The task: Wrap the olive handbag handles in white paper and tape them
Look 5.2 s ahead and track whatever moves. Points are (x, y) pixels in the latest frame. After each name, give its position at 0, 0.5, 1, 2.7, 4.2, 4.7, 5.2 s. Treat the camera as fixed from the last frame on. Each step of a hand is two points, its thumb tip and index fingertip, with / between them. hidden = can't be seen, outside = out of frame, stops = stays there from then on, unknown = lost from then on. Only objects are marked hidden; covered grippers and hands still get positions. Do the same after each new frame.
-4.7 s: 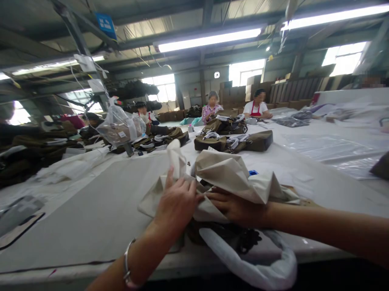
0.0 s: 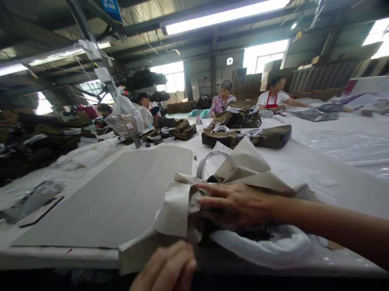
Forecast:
olive handbag with white-wrapped handles: (243, 236) (233, 235) (224, 231) (210, 219) (198, 213) (213, 215) (233, 225)
crumpled beige stuffing paper: (213, 194) (215, 179) (224, 179) (241, 180) hidden (231, 171) (280, 202)
left hand: (192, 255)/(199, 242) (172, 196)/(159, 186) (194, 204)/(199, 181) (203, 223)/(194, 212) (198, 209)/(189, 188) (188, 198)/(179, 182) (251, 206)/(259, 162)
right hand: (220, 222)/(196, 202) (214, 232)/(189, 198) (228, 210)/(205, 176) (214, 231)/(197, 214) unknown

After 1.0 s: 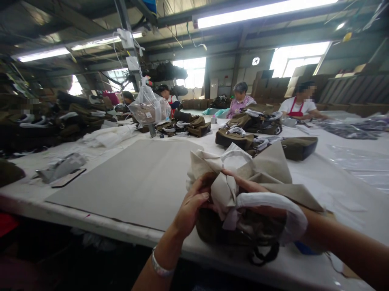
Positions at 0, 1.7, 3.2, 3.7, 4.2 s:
olive handbag with white-wrapped handles: (237, 226) (220, 214) (210, 206) (225, 211) (248, 222)
crumpled beige stuffing paper: (243, 178) (259, 182) hidden (252, 172) (304, 210)
left hand: (209, 195)/(215, 176) (213, 216)/(206, 204) (208, 203)/(204, 181) (199, 191)/(193, 174) (269, 209)/(286, 167)
right hand: (245, 207)/(223, 172) (222, 226)/(206, 207) unknown

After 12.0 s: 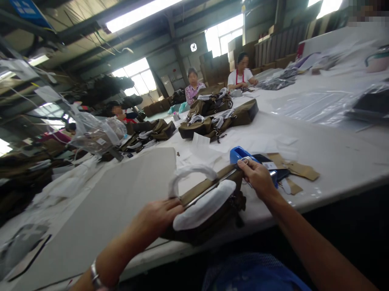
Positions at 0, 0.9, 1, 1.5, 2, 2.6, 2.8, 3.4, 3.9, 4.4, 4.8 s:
olive handbag with white-wrapped handles: (207, 210) (201, 205) (201, 206) (206, 212) (202, 212) (191, 218) (183, 215) (179, 201) (186, 201) (186, 213) (184, 209)
right hand: (238, 161)/(241, 171) (232, 183)/(230, 174) (235, 182)/(236, 173) (223, 186)/(222, 172) (220, 175)/(212, 168) (215, 185)/(211, 182) (231, 172)/(227, 170) (195, 174)/(193, 167) (196, 173)/(194, 169) (202, 169)/(203, 184) (207, 170)/(204, 177)

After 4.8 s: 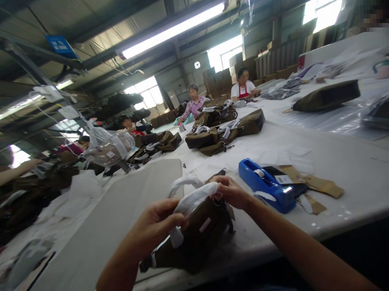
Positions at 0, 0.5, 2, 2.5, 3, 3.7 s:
olive handbag with white-wrapped handles: (194, 233) (203, 230) hidden hidden (173, 214) (212, 233)
narrow white paper strip: hidden hidden (187, 174) (190, 177) (201, 170) (221, 199)
left hand: (185, 213)/(189, 218) (188, 203)/(183, 183) unknown
right hand: (217, 187)/(214, 194) (211, 196)/(207, 189) (189, 181)/(188, 179) (188, 181)/(189, 179) (207, 158)/(209, 158) (246, 194)/(246, 194)

